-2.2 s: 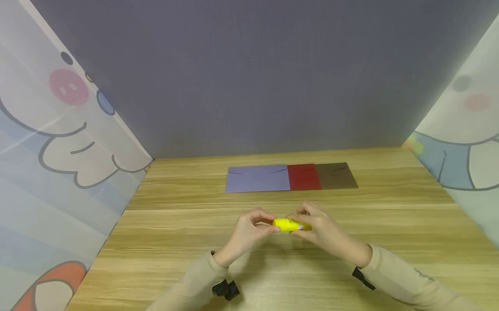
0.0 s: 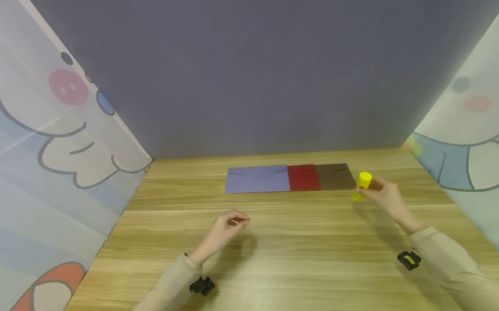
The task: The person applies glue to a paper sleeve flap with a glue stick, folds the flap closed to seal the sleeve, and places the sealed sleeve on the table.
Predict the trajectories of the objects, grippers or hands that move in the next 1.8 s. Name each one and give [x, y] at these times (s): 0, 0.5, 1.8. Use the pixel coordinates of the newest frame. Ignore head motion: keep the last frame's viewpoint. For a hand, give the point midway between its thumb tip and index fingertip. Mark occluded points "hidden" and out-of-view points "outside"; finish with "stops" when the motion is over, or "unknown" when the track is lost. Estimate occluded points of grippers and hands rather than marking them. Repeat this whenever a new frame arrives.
yellow glue stick: [362, 186] [379, 188] [378, 193]
right hand: [366, 187] [384, 190] [382, 195]

